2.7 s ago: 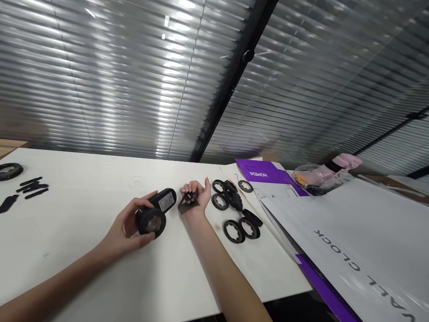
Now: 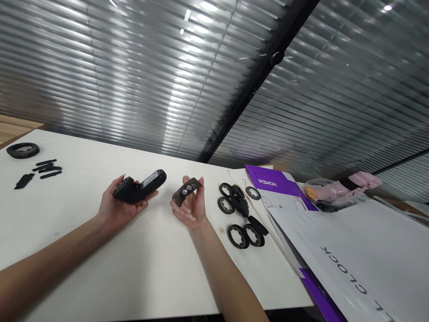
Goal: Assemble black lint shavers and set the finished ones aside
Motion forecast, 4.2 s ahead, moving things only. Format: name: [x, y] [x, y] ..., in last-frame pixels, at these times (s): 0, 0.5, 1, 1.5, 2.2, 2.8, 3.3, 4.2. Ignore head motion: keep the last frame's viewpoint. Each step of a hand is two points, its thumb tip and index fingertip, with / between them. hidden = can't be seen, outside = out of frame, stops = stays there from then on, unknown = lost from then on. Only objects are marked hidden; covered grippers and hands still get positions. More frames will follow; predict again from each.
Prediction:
black lint shaver: [139, 188] [139, 188] [146, 190] [152, 194] [152, 197] [151, 198] [154, 203] [163, 216]
dark translucent lint cover: [186, 191] [188, 199] [184, 186] [174, 186] [168, 194] [166, 195] hidden hidden
left hand: [129, 177]/[134, 182] [129, 177]/[133, 182] [136, 179]/[139, 183] [145, 183]/[152, 183] [147, 184]/[154, 188] [145, 183]/[152, 187] [145, 183]/[157, 187] [163, 238]/[170, 199]
right hand: [199, 174]/[180, 189] [194, 187]/[182, 195] [194, 180]/[184, 182] [172, 181]/[175, 181] [169, 181]/[170, 188] [167, 184]/[165, 186] [197, 169]/[175, 180] [203, 179]/[178, 198]

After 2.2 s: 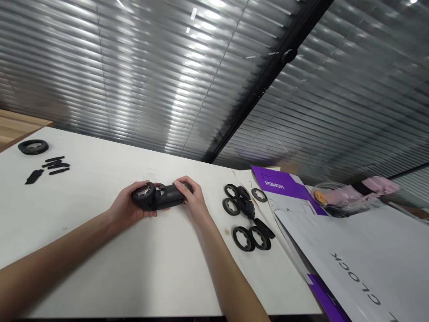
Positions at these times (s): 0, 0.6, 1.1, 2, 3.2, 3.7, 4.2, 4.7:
black lint shaver: [157, 196] [156, 197] [158, 202] [167, 216] [166, 216] [157, 201] [159, 190] [159, 190]
left hand: [151, 183]/[159, 187] [149, 182]/[157, 186] [150, 182]/[162, 186] [168, 238]/[175, 198] [168, 234]/[175, 200] [152, 178]/[161, 187] [145, 172]/[158, 180] [147, 173]/[158, 180]
right hand: [174, 180]/[175, 187] [172, 184]/[170, 186] [202, 169]/[180, 180] [209, 179]/[183, 198] [203, 184]/[179, 198] [168, 183]/[165, 192] [164, 185]/[163, 185] [164, 185]/[163, 186]

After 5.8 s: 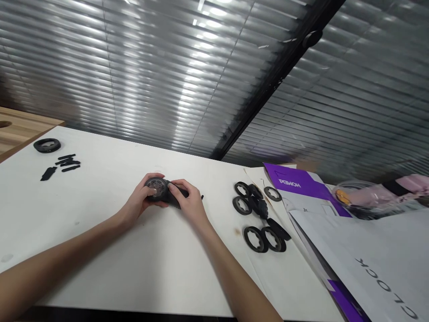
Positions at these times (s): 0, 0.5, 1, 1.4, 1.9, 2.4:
left hand: [156, 189]/[163, 178] [154, 189]/[160, 179] [153, 189]/[160, 179] [154, 189]/[161, 179] [156, 186]/[162, 178] [148, 168]/[157, 171]
right hand: [169, 184]/[168, 187] [167, 184]/[167, 188] [167, 185]/[166, 188] [167, 185]/[167, 188] [167, 184]/[166, 188] [158, 199]/[162, 178]

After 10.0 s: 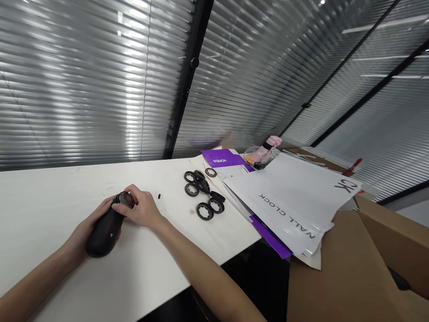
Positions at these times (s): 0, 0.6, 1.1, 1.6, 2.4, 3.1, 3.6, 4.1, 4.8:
black lint shaver: [109, 226] [109, 221] [110, 205] [123, 198] [136, 217] [130, 212] [115, 204] [116, 201] [118, 203]
left hand: [118, 199]/[123, 198] [115, 196]/[123, 206] [105, 192]/[106, 187] [128, 214]/[121, 191] [141, 240]/[133, 194] [133, 227]/[131, 195] [123, 225]/[120, 186] [126, 219]/[119, 192] [128, 224]/[122, 191]
right hand: [110, 205]/[124, 200] [114, 202]/[122, 197] [118, 189]/[119, 193] [126, 184]/[132, 183] [134, 178]/[137, 192] [155, 168]/[155, 185] [152, 170]/[148, 184] [152, 178]/[153, 184] [150, 179]/[151, 183]

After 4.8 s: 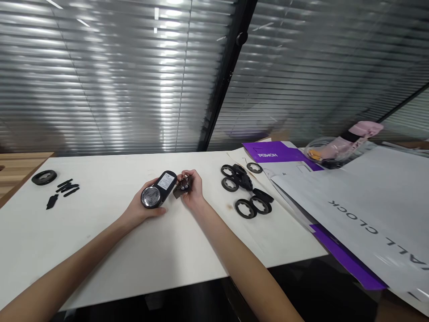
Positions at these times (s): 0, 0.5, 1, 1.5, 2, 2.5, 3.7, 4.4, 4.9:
dark translucent lint cover: [183, 186] [186, 185] [189, 183] [187, 184] [182, 175] [177, 173] hidden hidden hidden
left hand: [167, 209]/[161, 180] [167, 205]/[160, 179] [165, 202]/[159, 178] [165, 203]/[159, 178] [165, 202]/[159, 178] [167, 205]/[161, 178] [142, 183]/[159, 194] [144, 179]/[158, 196] [138, 170]/[152, 193]
right hand: [186, 171]/[187, 175] [186, 171]/[189, 174] [186, 172]/[190, 175] [185, 171]/[189, 175] [183, 165]/[182, 168] [175, 167]/[177, 170] [160, 203]/[164, 189] [158, 206]/[163, 192] [154, 193]/[166, 183]

